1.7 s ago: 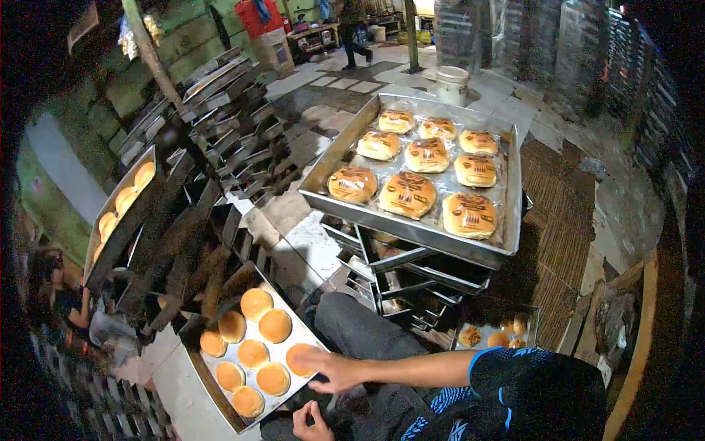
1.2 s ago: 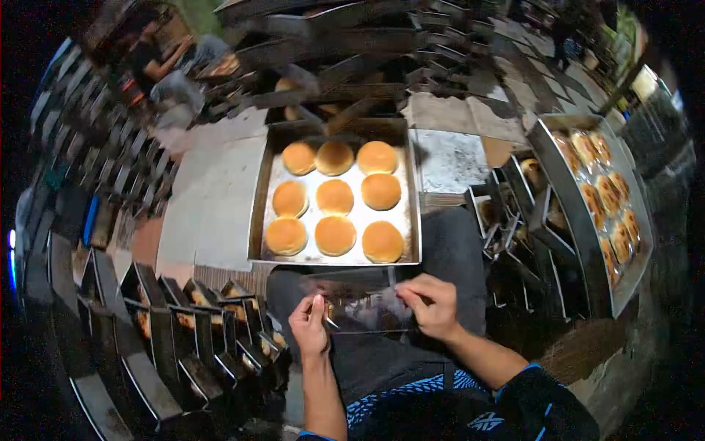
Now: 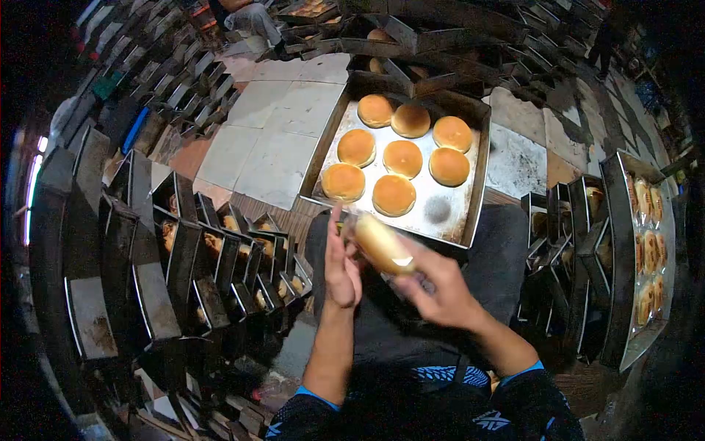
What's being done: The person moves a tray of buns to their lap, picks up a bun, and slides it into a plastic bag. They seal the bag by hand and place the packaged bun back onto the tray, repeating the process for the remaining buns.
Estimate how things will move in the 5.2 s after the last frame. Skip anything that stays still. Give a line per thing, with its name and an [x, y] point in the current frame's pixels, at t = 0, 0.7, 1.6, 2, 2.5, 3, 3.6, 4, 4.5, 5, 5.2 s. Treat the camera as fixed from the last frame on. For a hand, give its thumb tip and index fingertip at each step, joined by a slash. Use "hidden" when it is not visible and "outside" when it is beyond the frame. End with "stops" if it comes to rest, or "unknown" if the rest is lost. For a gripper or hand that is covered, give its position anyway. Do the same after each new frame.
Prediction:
round golden bun: [383, 244] [337, 233] [365, 289] [329, 263] [341, 276] [334, 270] [445, 209] stops
round golden bun: [402, 159] [402, 159] [402, 159] [402, 159] [402, 159] [402, 159] [402, 159] [402, 159] [397, 158] [416, 160] [442, 144]
clear printed plastic bag: [369, 245] [339, 238] [369, 287] [338, 271] [344, 278] [330, 270] [445, 209] stops
clear printed plastic bag: hidden hidden hidden hidden hidden hidden hidden [426, 262] [345, 250] [343, 257] [334, 257]
left hand: [335, 234]/[344, 212] [304, 231]/[329, 209] [330, 280]/[335, 275] [299, 279]/[294, 270] [297, 300]/[304, 300] [275, 258]/[282, 253] [413, 277]/[410, 275] [397, 249]/[400, 250] [318, 247]/[318, 247] [316, 251]/[321, 247] [305, 249]/[308, 244]
right hand: [400, 283]/[396, 242] [361, 330]/[354, 317] [367, 257]/[365, 255] [348, 261]/[350, 255] [366, 264]/[374, 278] [340, 276]/[335, 243] [426, 274]/[427, 266] [469, 240]/[468, 236] [395, 144]/[402, 138] [405, 135]/[410, 140] [454, 125]/[440, 127]

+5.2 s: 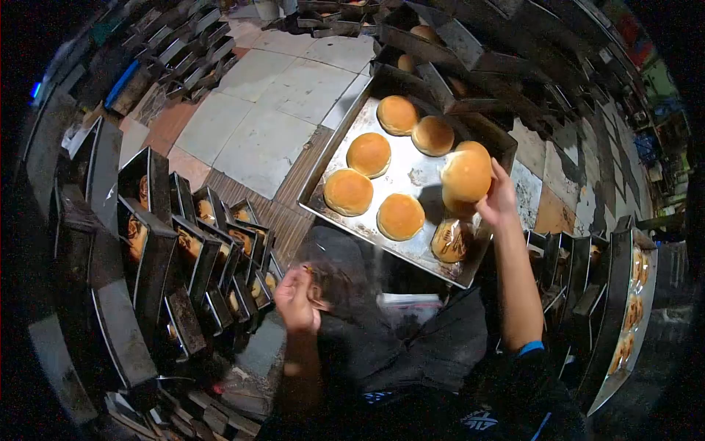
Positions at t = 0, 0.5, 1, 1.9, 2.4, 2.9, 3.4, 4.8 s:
round golden bun: [467, 174] [350, 280] [324, 279] [347, 338] [334, 286] [334, 320] [399, 223] [423, 182]
clear printed plastic bag: [336, 287] [318, 254] [326, 275] [348, 330] [335, 285] [334, 320] [398, 225] [423, 182]
left hand: [303, 273]/[306, 267] [288, 288]/[329, 231] [275, 315]/[308, 264] [316, 348]/[309, 344] [313, 299]/[309, 294] [307, 354]/[300, 345] [368, 291]/[362, 282] [311, 265]/[312, 267]
right hand: [491, 162]/[474, 157] [378, 348]/[361, 322] [374, 383]/[368, 369] [401, 340]/[400, 333] [345, 281]/[345, 280] [394, 303]/[397, 308] [422, 213]/[425, 212] [431, 264]/[430, 259]

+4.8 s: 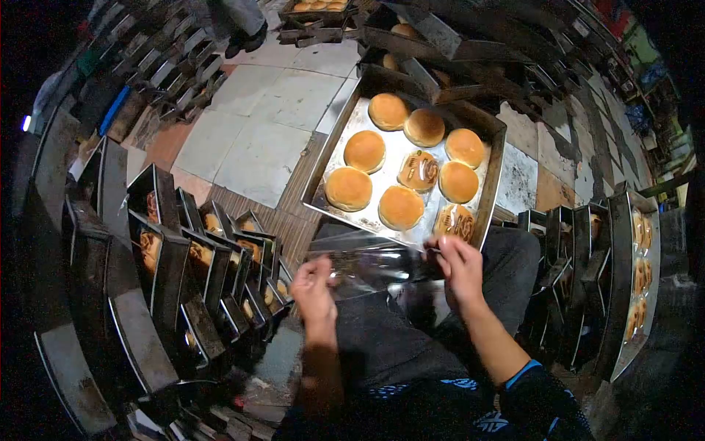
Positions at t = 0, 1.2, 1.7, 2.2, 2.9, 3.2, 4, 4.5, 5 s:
round golden bun: [401, 207] [401, 274] [378, 275] [371, 257] [378, 312] [344, 274] [343, 309] [404, 211] [413, 213]
clear printed plastic bag: [372, 266] [357, 256] [362, 260] [361, 256] [376, 305] [346, 279] [343, 309] [404, 213] [413, 213]
left hand: [321, 260]/[322, 261] [325, 279]/[328, 241] [345, 337]/[351, 261] [350, 278]/[368, 242] [343, 314]/[342, 312] [315, 298]/[309, 292] [309, 332]/[306, 331] [407, 294]/[399, 284] [433, 296]/[423, 292]
right hand: [436, 245]/[434, 241] [438, 310]/[431, 283] [426, 345]/[412, 333] [400, 367]/[398, 356] [420, 294]/[418, 289] [385, 274]/[384, 269] [392, 297]/[397, 290] [430, 217]/[437, 207] [450, 296]/[449, 289]

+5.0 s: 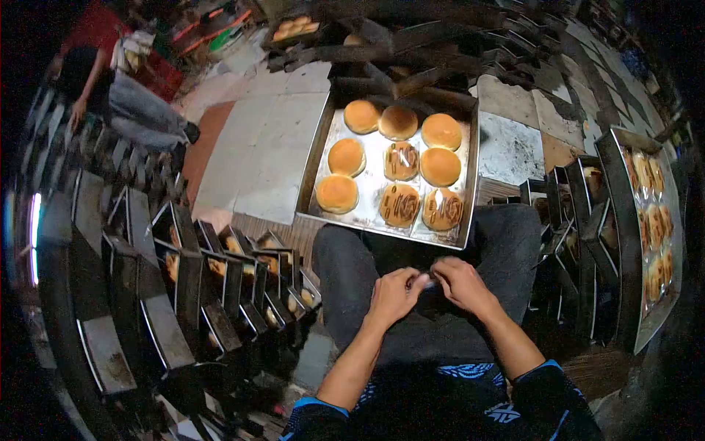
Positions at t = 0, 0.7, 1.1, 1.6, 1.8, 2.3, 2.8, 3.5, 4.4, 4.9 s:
round golden bun: [346, 157] [346, 157] [346, 158] [384, 139] [379, 197] [317, 265] [296, 249] [349, 289] [340, 268] [347, 304]
clear printed plastic bag: hidden [416, 247] [332, 256] [340, 261] [332, 248] [274, 249] [306, 254] [352, 282] [340, 264] [347, 304]
left hand: [422, 279]/[413, 277] [368, 242]/[371, 240] [297, 258]/[300, 255] [296, 258]/[297, 255] [283, 251]/[285, 250] [251, 284]/[285, 224] [257, 272]/[279, 237] [317, 295]/[333, 267] [311, 267]/[309, 268] [318, 332]/[317, 330]
right hand: [437, 277]/[435, 270] [452, 217]/[448, 213] [344, 147]/[352, 148] [373, 119]/[370, 128] [389, 176]/[382, 179] [349, 308]/[320, 285] [370, 332]/[337, 318] [357, 300]/[354, 291] [327, 250]/[330, 250] [387, 272]/[394, 278]

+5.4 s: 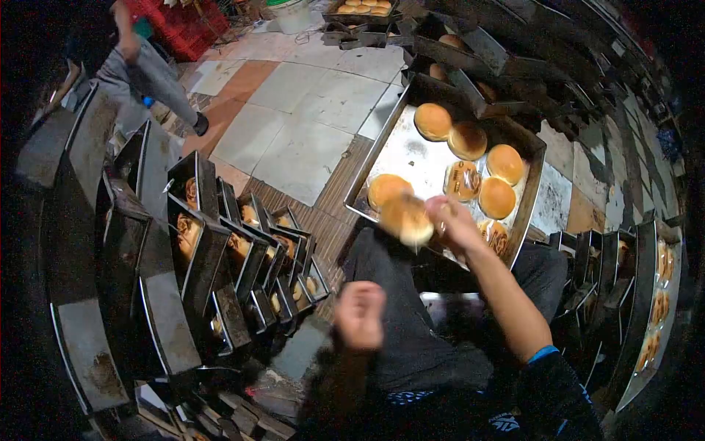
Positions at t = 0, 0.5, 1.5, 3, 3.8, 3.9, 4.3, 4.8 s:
round golden bun: [407, 218] [414, 150] stops
round golden bun: [387, 190] [387, 190] [392, 203] [356, 261] [375, 281] [380, 286] [379, 274] [374, 287]
clear printed plastic bag: [407, 218] [414, 150] stops
clear printed plastic bag: hidden hidden [343, 285] [346, 256] [374, 283] [380, 288] [379, 274] [367, 286]
left hand: [379, 291]/[378, 287] [459, 310]/[452, 306] [304, 281]/[310, 277] [331, 278]/[377, 248] [350, 299]/[345, 294] [353, 304]/[346, 299] [341, 288]/[345, 292] [342, 278]/[349, 280]
right hand: [427, 205]/[428, 207] [471, 313]/[470, 307] [372, 196]/[375, 186] [485, 420]/[480, 413] [421, 280]/[425, 276] [417, 289]/[421, 283] [418, 259]/[423, 272] [397, 298]/[393, 266]

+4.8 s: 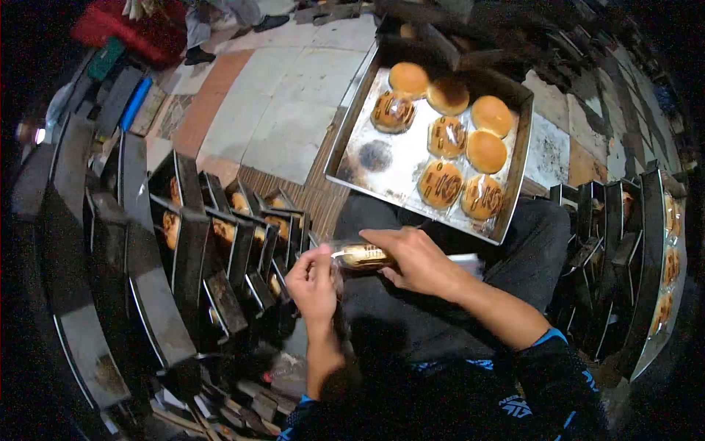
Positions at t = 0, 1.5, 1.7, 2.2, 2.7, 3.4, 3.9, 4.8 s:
round golden bun: [362, 256] [381, 156] stops
round golden bun: [491, 116] [491, 116] [493, 117] [519, 102] [435, 227] [358, 295] [367, 232] [415, 277]
clear printed plastic bag: [357, 256] [381, 156] stops
clear printed plastic bag: hidden [389, 228] [380, 239] [387, 237] [382, 228] [266, 279] [373, 249] [411, 279]
left hand: [321, 250]/[330, 252] [360, 216]/[360, 217] [352, 218]/[355, 215] [348, 217]/[354, 213] [337, 216]/[331, 199] [282, 378]/[318, 250] [329, 270]/[359, 213] [380, 281]/[366, 255]
right hand: [381, 265]/[371, 231] [498, 127]/[496, 136] [487, 90]/[494, 97] [530, 82]/[528, 87] [457, 253]/[449, 216] [424, 358]/[390, 360] [413, 336]/[398, 304] [448, 261]/[446, 255]

